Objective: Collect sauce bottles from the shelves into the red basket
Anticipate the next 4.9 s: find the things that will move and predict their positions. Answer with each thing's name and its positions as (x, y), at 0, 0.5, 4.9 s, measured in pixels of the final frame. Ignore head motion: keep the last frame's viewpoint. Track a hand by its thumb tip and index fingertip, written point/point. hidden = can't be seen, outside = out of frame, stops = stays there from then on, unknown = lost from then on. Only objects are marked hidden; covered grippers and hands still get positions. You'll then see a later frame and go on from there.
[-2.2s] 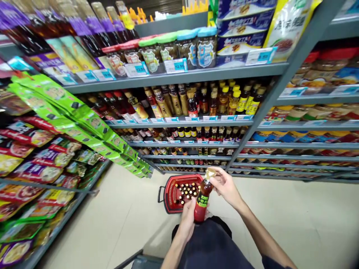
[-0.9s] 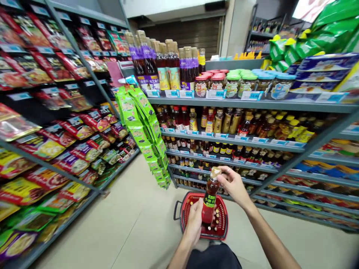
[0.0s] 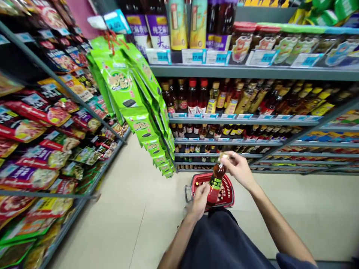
gold-capped sauce bottle with green and red label: (217, 181) (209, 191) (252, 198)
left hand: (210, 183)/(216, 183) (204, 195)/(209, 189) unknown
right hand: (221, 159)/(220, 156) (212, 178)/(214, 172) (254, 198)/(252, 190)

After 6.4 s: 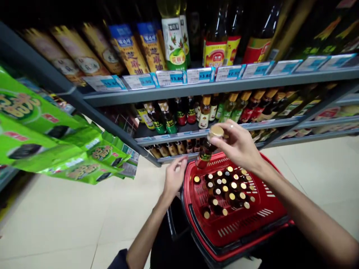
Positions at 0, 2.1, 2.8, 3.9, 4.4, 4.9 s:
gold-capped sauce bottle with green and red label: (208, 148) (181, 114) (181, 115) (181, 117) stops
right hand: (212, 139)/(211, 130) (182, 117)/(184, 110) (182, 125)/(184, 118) (183, 126)/(185, 120) (232, 170)/(232, 171) unknown

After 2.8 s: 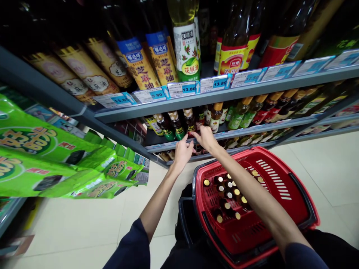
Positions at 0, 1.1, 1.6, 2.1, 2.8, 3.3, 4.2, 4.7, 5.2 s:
red-capped bottle with yellow and red label: hidden hidden hidden hidden (286, 173) (242, 177) (218, 223) (248, 174) (275, 177)
left hand: (194, 141)/(189, 133) (195, 138)/(188, 130) (202, 197)/(203, 190) (213, 223)/(215, 215) (275, 211)/(260, 174) (250, 239)/(233, 183) (223, 241)/(212, 214) (261, 213)/(244, 184) (280, 211)/(264, 179)
right hand: (192, 132)/(194, 124) (193, 133)/(194, 126) (247, 177)/(246, 178) unknown

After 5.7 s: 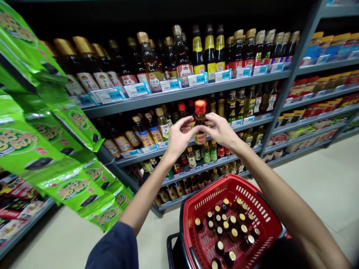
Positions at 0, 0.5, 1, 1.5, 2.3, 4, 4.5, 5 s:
red-capped bottle with yellow and red label: (200, 123) (198, 116) (196, 118) stops
left hand: (202, 130)/(197, 120) (198, 112)/(199, 108) (187, 130)/(186, 122) (188, 128)/(183, 122) (190, 136)/(191, 136) (195, 220)/(197, 217) (199, 232)/(202, 231) (198, 234)/(203, 233)
right hand: (199, 128)/(196, 121) (199, 118)/(195, 113) (196, 120)/(196, 113) (194, 118)/(196, 115) (202, 132)/(200, 132) (235, 196)/(238, 195) (234, 203)/(236, 200) (229, 195)/(233, 196)

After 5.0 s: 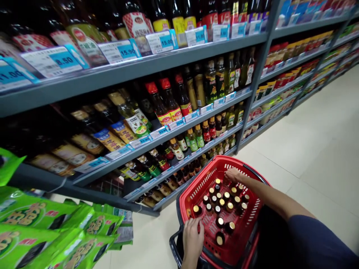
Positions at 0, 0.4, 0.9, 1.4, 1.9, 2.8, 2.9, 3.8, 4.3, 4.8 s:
amber oil bottle with gold cap and round red logo: hidden (237, 168) (216, 188) (227, 169) (245, 169) (284, 143) (291, 144) (242, 123) (215, 142) (211, 128)
red shopping basket: (221, 209) (221, 209) (221, 209) (221, 209) (221, 209) (251, 174) (252, 175) (258, 182) (256, 187) (262, 187)
left hand: (200, 223)/(204, 219) (195, 184)/(202, 178) (213, 240)/(207, 179) (234, 194)/(227, 170) (236, 200)/(219, 181) (223, 200)/(207, 185) unknown
right hand: (222, 176)/(226, 176) (233, 152)/(248, 152) (185, 120)/(226, 142) (223, 150)/(235, 150) (255, 152)/(251, 149) (289, 128)/(276, 123) (296, 127)/(283, 123) (249, 92)/(246, 97) (214, 122)/(217, 122) (208, 108)/(210, 107)

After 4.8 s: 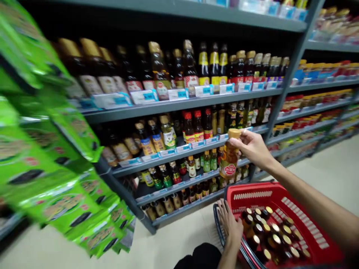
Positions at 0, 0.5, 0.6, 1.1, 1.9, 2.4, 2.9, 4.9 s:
amber oil bottle with gold cap and round red logo: (230, 155) (216, 115) (203, 96) (177, 55) (176, 78) (177, 79) (178, 71) (178, 76)
red shopping basket: (275, 230) (249, 191) stops
left hand: (236, 223)/(225, 203) (197, 100)/(198, 100) (194, 62)/(191, 67) (178, 37)/(173, 30) (171, 53)/(169, 55) (154, 61)/(149, 61) (150, 61)/(149, 65) unknown
right hand: (230, 141)/(231, 140) (218, 70)/(214, 81) (205, 41)/(204, 59) (166, 4)/(170, 12) (173, 51)/(173, 38) (168, 53)/(173, 51) (168, 31)/(171, 22) unknown

